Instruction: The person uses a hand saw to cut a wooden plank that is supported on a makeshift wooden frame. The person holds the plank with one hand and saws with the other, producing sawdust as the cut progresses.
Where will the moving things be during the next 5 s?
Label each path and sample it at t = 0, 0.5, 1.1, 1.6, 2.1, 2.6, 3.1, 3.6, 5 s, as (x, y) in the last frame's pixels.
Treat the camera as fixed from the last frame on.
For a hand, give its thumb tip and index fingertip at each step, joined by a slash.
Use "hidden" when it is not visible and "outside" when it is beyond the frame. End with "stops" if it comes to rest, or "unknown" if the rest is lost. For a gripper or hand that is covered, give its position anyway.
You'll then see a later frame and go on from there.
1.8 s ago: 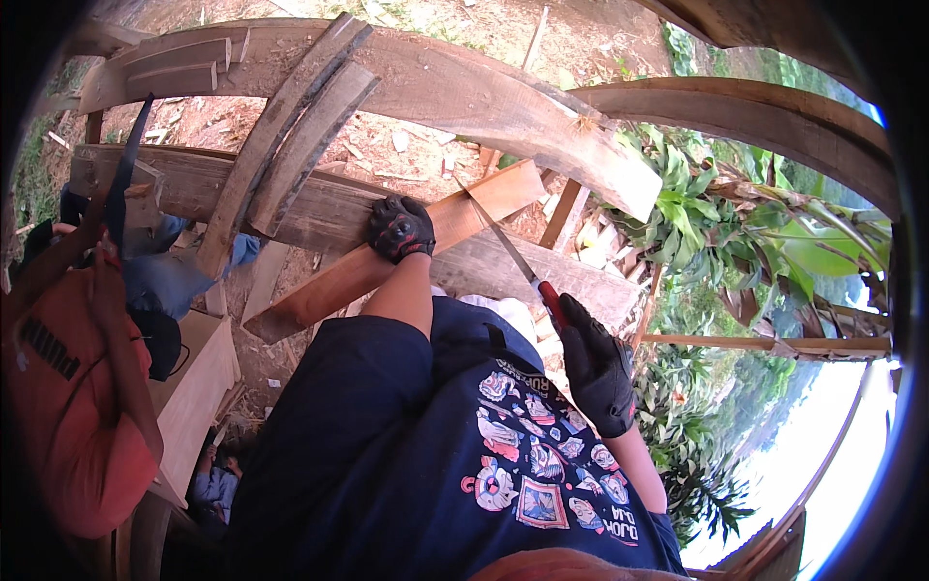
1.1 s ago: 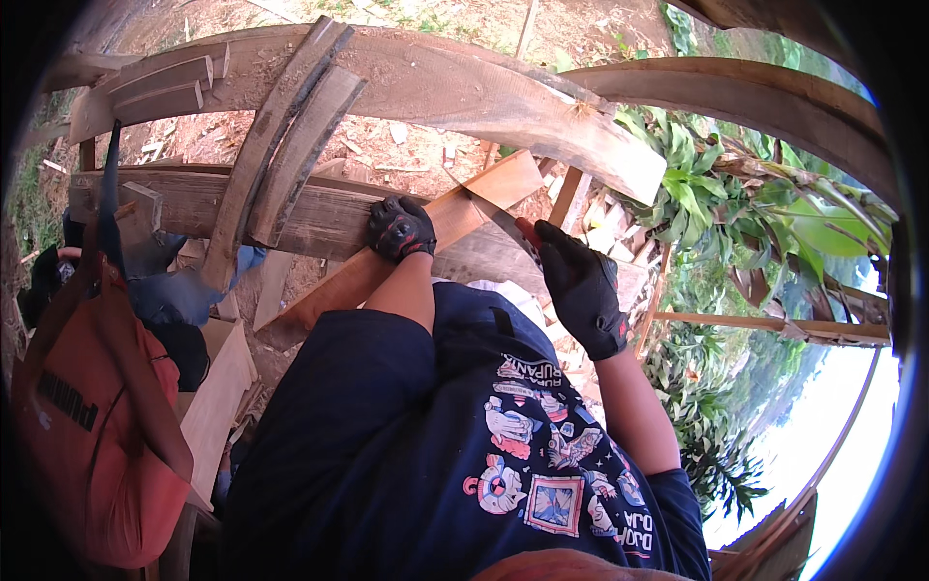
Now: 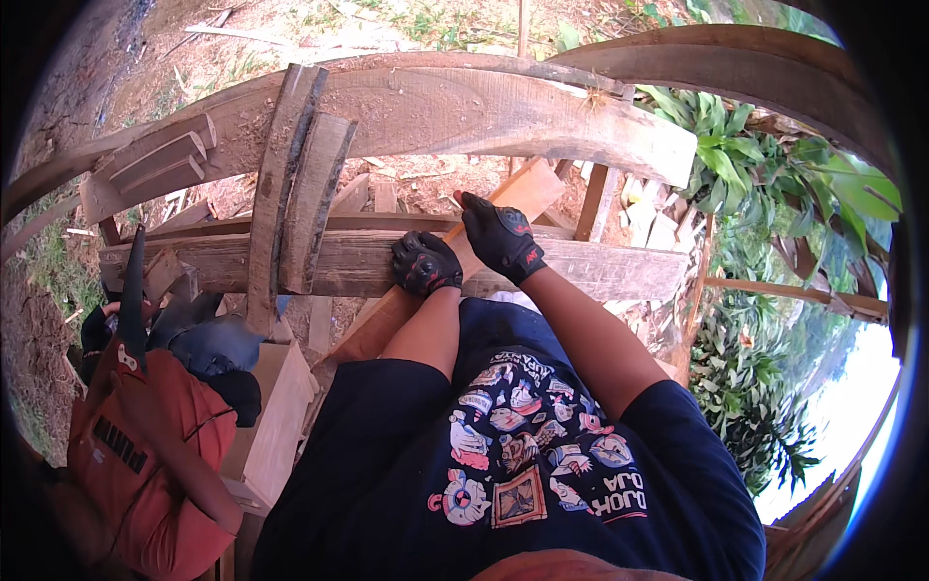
red-handled hand saw: (459, 199) (455, 196) (460, 206) (545, 304) (514, 278) (491, 237) (477, 225) (475, 218) (455, 204)
right hand: (463, 213)/(457, 193) (457, 207)/(455, 196) (480, 229)/(468, 204) (584, 365)/(580, 334) (545, 318)/(533, 288) (509, 261)/(497, 237) (490, 248)/(484, 227) (489, 231)/(481, 213) (473, 228)/(462, 202)

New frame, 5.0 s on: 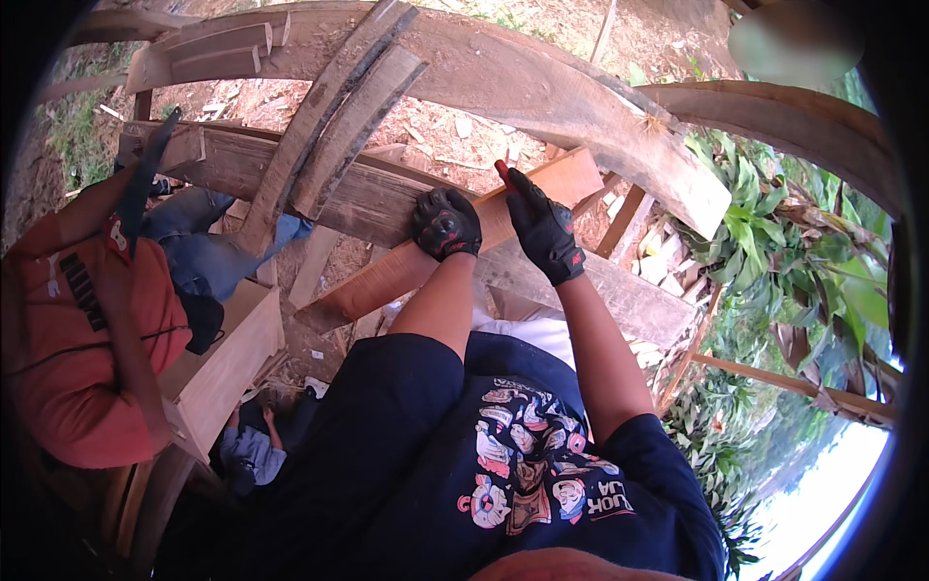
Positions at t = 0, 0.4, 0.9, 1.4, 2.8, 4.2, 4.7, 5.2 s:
red-handled hand saw: (502, 170) (521, 200) (575, 303) (557, 242) (500, 168) (499, 162) (504, 172) (496, 157)
right hand: (512, 199)/(509, 171) (533, 227)/(530, 199) (596, 378)/(601, 340) (582, 293)/(573, 255) (505, 187)/(501, 167) (493, 171)/(498, 165) (509, 207)/(511, 171) (493, 170)/(499, 154)

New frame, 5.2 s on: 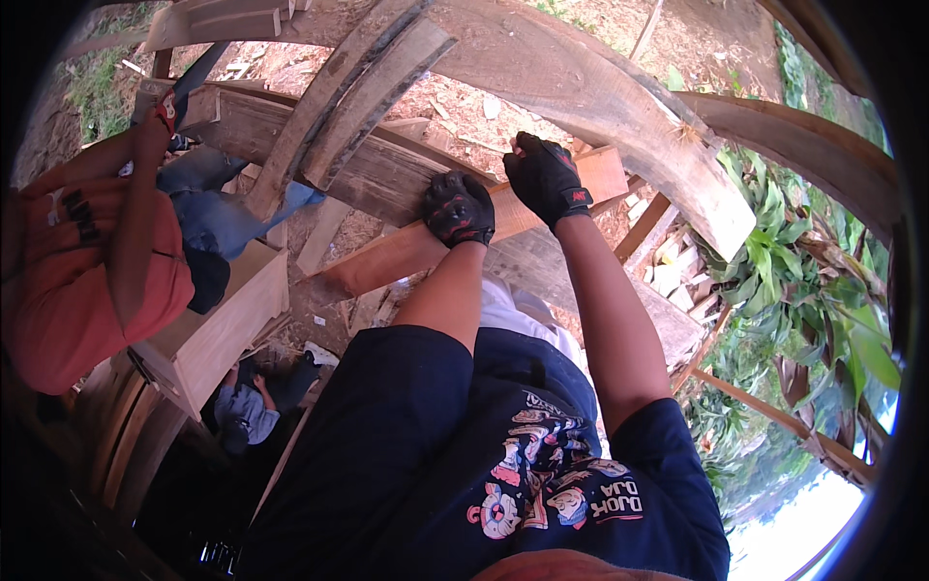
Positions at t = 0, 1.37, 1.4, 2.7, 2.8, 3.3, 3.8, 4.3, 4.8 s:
red-handled hand saw: (515, 144) (561, 179) (562, 183) (562, 246) (558, 244) (559, 226) (548, 217) (519, 157) (516, 152)
right hand: (511, 158)/(518, 141) (588, 234)/(594, 211) (589, 242)/(597, 216) (579, 309)/(584, 273) (572, 299)/(575, 260) (571, 282)/(577, 243) (553, 270)/(559, 226) (520, 180)/(522, 155) (515, 161)/(520, 155)

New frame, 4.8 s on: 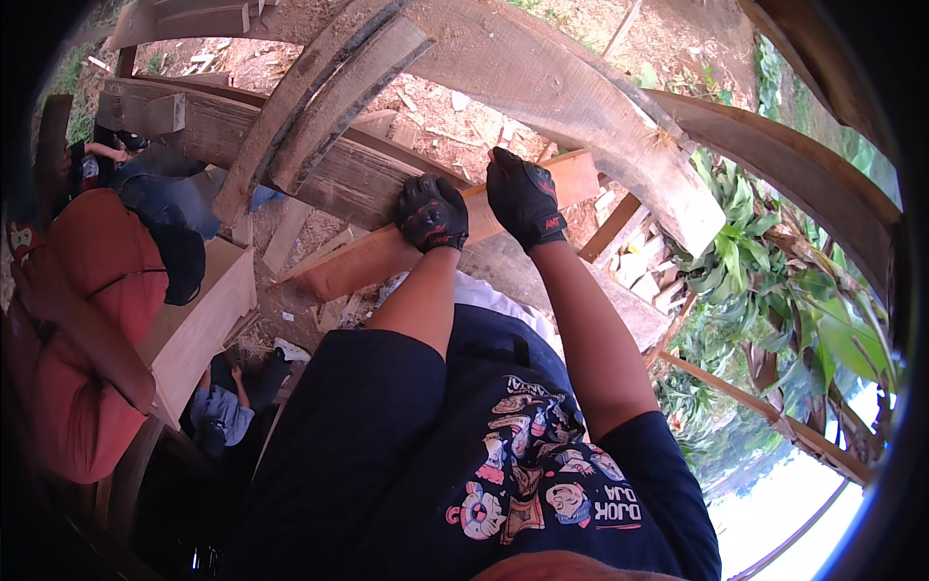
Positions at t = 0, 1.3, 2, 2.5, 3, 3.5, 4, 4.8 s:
red-handled hand saw: (492, 154) (479, 141) (497, 156) (565, 268) (567, 320) (560, 300) (549, 258) (534, 235)
reddish-brown wooden plank: (437, 235) (436, 234) (438, 228) (435, 228) (436, 231) (434, 232) (434, 230) (427, 255)
left hand: (441, 179)/(433, 184) (445, 176)/(435, 181) (444, 177)/(437, 181) (442, 176)/(432, 179) (443, 171)/(433, 175) (443, 171)/(433, 175) (444, 172)/(435, 177) (487, 180)/(479, 166)
right hand: (491, 164)/(496, 157) (482, 145)/(486, 149) (507, 204)/(505, 164) (584, 355)/(594, 308) (582, 407)/(598, 372) (579, 361)/(583, 322) (570, 302)/(571, 266) (546, 255)/(545, 233)

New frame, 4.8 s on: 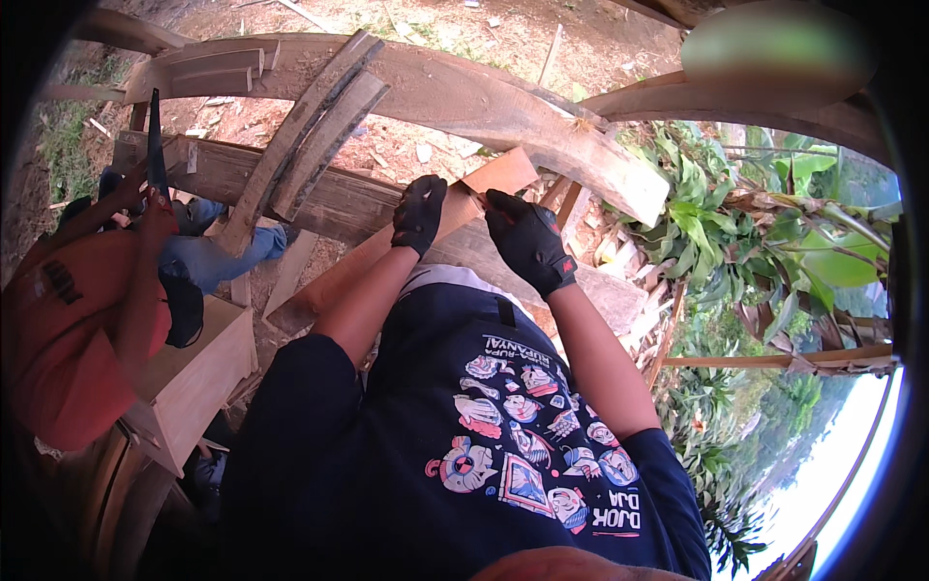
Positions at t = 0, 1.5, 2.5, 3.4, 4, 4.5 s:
red-handled hand saw: (480, 200) (483, 189) (479, 150) (479, 196) (453, 163) (452, 163)
reddish-brown wooden plank: (404, 243) (437, 203) (437, 203) (412, 242) stops
left hand: (446, 185)/(439, 178) (503, 220)/(504, 230) (474, 176)/(490, 177) (428, 267)/(397, 221) (423, 271)/(396, 222) (430, 261)/(394, 214)
right hand: (492, 211)/(490, 200) (469, 263)/(471, 252) (458, 220)/(456, 198) (491, 240)/(486, 205) (456, 197)/(454, 175) (451, 187)/(453, 168)

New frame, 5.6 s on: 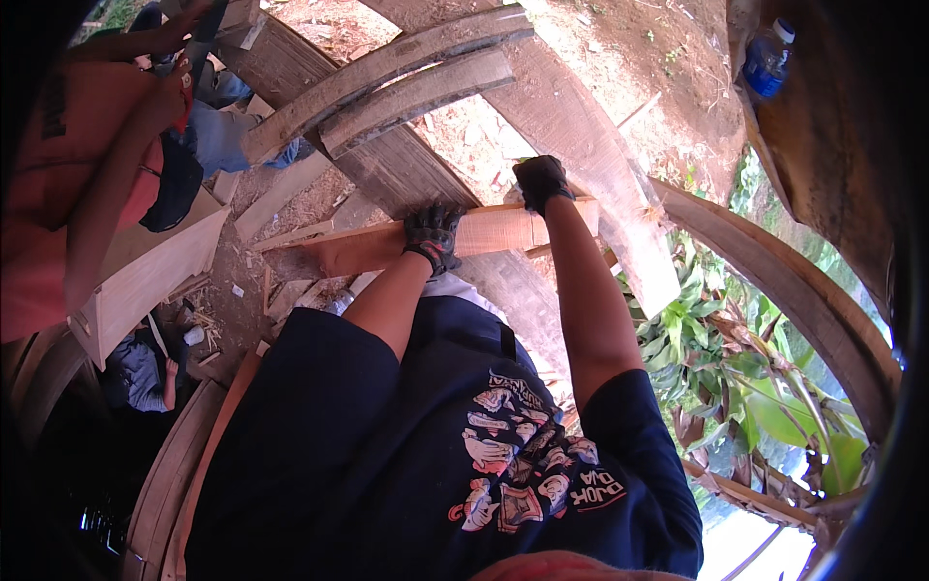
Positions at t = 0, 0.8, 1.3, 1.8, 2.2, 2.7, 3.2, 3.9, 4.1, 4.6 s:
red-handled hand saw: (518, 164) (588, 267) (609, 283) (606, 338) stops
reddish-brown wooden plank: (433, 240) (451, 225) (461, 212) (549, 326) (552, 349) (597, 356) (628, 415) (638, 420) (634, 411) (617, 374)
left hand: (456, 265)/(455, 205) (454, 255)/(447, 194) (448, 240)/(443, 191) (472, 325)/(496, 257) (505, 338)/(522, 270) (536, 321)/(541, 275) (589, 367)/(590, 327) (618, 381)/(599, 347) (617, 371)/(595, 344) (610, 297)/(596, 278)
right hand: (523, 185)/(525, 183) (620, 347)/(631, 307) (558, 329)/(564, 314) (638, 349)/(684, 321) (672, 343)/(698, 323) (745, 352)/(755, 329) (774, 388)/(780, 367) (770, 391)/(769, 363) (767, 375)/(765, 356) (758, 362)/(760, 354)

